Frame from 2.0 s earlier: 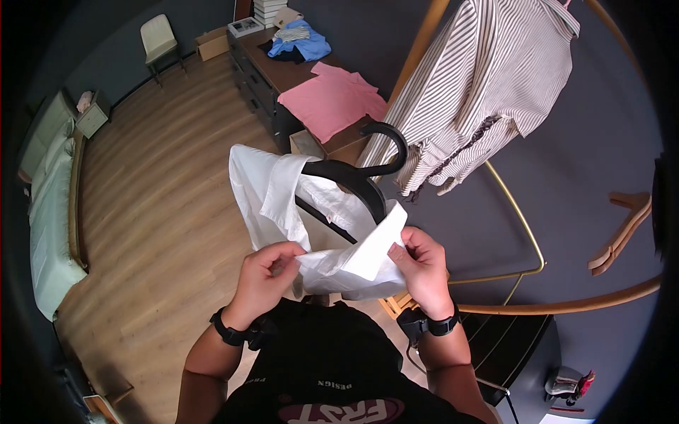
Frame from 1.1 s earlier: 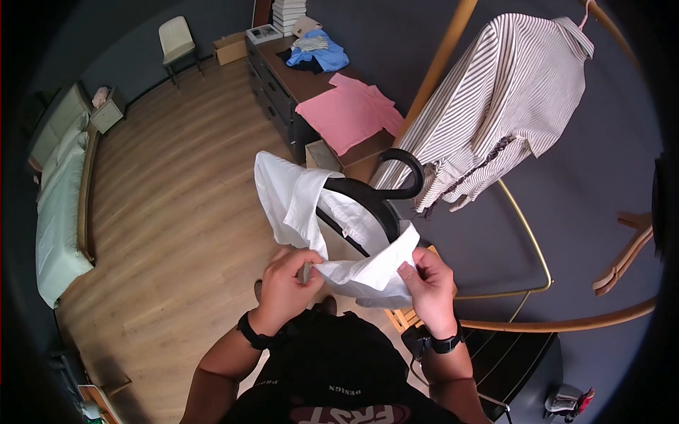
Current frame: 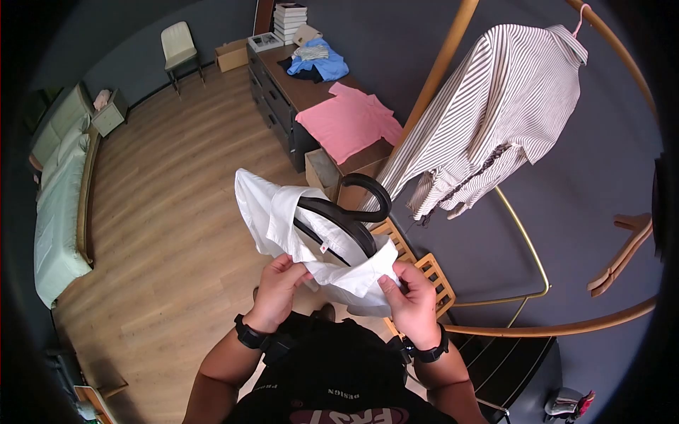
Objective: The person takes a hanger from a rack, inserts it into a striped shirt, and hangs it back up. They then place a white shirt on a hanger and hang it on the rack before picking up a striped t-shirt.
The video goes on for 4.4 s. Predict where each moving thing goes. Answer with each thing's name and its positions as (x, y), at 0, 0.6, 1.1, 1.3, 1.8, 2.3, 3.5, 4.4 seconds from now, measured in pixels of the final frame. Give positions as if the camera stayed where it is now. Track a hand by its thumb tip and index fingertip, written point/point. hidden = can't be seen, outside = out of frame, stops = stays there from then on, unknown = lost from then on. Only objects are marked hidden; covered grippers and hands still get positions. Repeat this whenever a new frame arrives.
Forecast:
white collared shirt: (316, 252) (315, 252) (315, 253) (320, 251) (320, 251) (317, 252) (341, 243) (354, 259)
black hanger: (342, 217) (341, 222) (346, 221) (351, 215) (351, 216) (348, 217) (390, 193) (380, 230)
left hand: (305, 264)/(308, 253) (301, 264)/(304, 259) (300, 264)/(305, 250) (300, 266)/(306, 252) (297, 266)/(303, 251) (300, 263)/(311, 250) (321, 267)/(326, 265) (291, 226)/(281, 216)
right hand: (381, 280)/(385, 268) (381, 281)/(385, 269) (381, 281)/(387, 269) (385, 278)/(389, 267) (384, 278)/(389, 268) (383, 279)/(388, 269) (415, 266)/(409, 259) (426, 283)/(431, 258)

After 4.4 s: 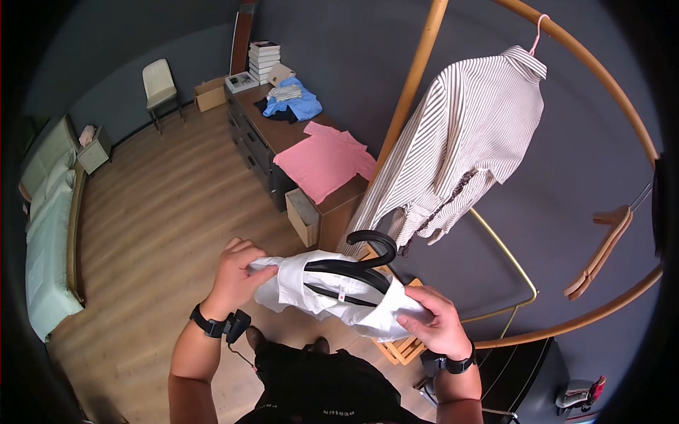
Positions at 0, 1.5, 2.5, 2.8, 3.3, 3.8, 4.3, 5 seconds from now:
white collared shirt: (334, 297) (316, 307) (308, 310) (306, 298) (310, 298) (319, 308) stops
black hanger: (355, 269) (331, 331) (304, 309) (306, 301) (316, 301) (317, 297) (320, 305) (322, 284)
left hand: (275, 271)/(266, 263) (264, 322)/(242, 312) (235, 307)/(221, 301) (245, 297)/(235, 279) (268, 297)/(258, 297) (283, 299)/(276, 265) (288, 303)/(301, 277) (294, 286)/(299, 264)
right hand: (402, 312)/(405, 290) (387, 296)/(376, 288) (376, 322)/(372, 307) (378, 319)/(376, 309) (382, 321)/(382, 314) (384, 325)/(384, 317) (389, 327)/(389, 318) (392, 322)/(393, 309)

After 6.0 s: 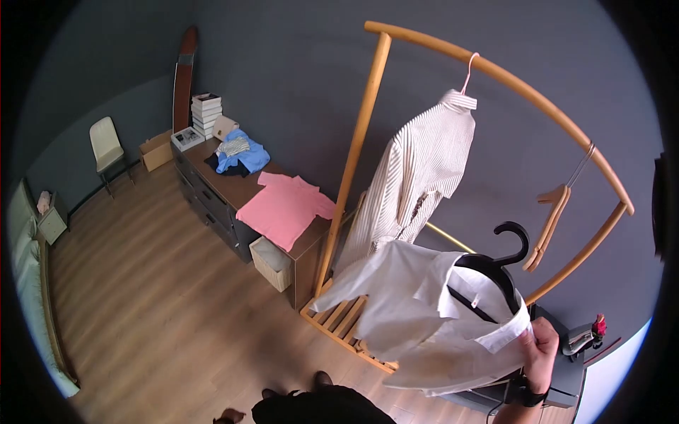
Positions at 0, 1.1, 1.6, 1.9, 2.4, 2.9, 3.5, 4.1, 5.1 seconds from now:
white collared shirt: (430, 318) hidden hidden (447, 254) stops
black hanger: (490, 267) hidden hidden (517, 117) (517, 117) (517, 117) hidden hidden hidden

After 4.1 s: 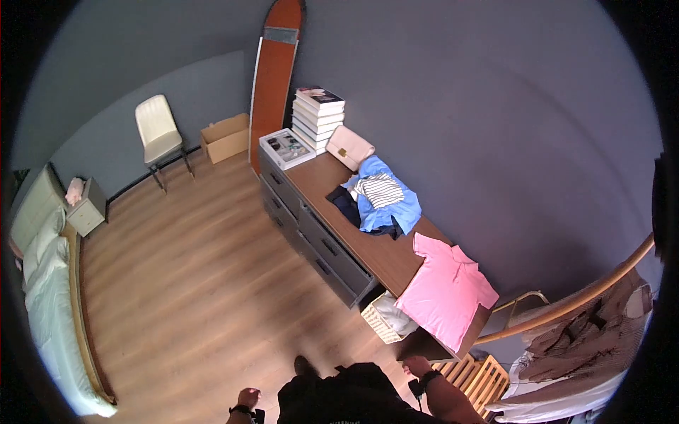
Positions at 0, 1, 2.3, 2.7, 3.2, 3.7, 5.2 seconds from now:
black and white striped t-shirt: (380, 191) (380, 191) (326, 291) (344, 297) (397, 300) (427, 302) (432, 287)
left hand: (259, 392)/(261, 395) (252, 331)/(254, 333) (306, 266)/(312, 264) (352, 279)/(356, 266) (405, 271)/(410, 270) (429, 257)/(429, 263) (486, 238)/(491, 249)
right hand: (403, 366)/(401, 368) (370, 207)/(379, 192) (365, 263)/(364, 257) (362, 294)/(366, 272) (438, 293)/(430, 287) (490, 283)/(487, 279) (480, 294)/(487, 258)

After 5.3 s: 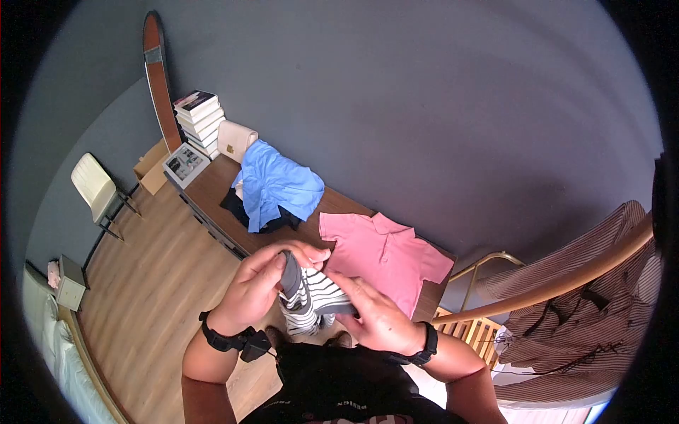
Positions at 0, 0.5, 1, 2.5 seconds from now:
black and white striped t-shirt: (311, 297) (351, 280) (386, 275) (315, 301)
left hand: (282, 254)/(309, 264) (301, 259)/(306, 257) (304, 293)/(288, 285) (249, 284)/(260, 275)
right hand: (348, 317)/(334, 272) (403, 267)/(393, 254) (467, 247)/(463, 237) (434, 279)/(439, 266)

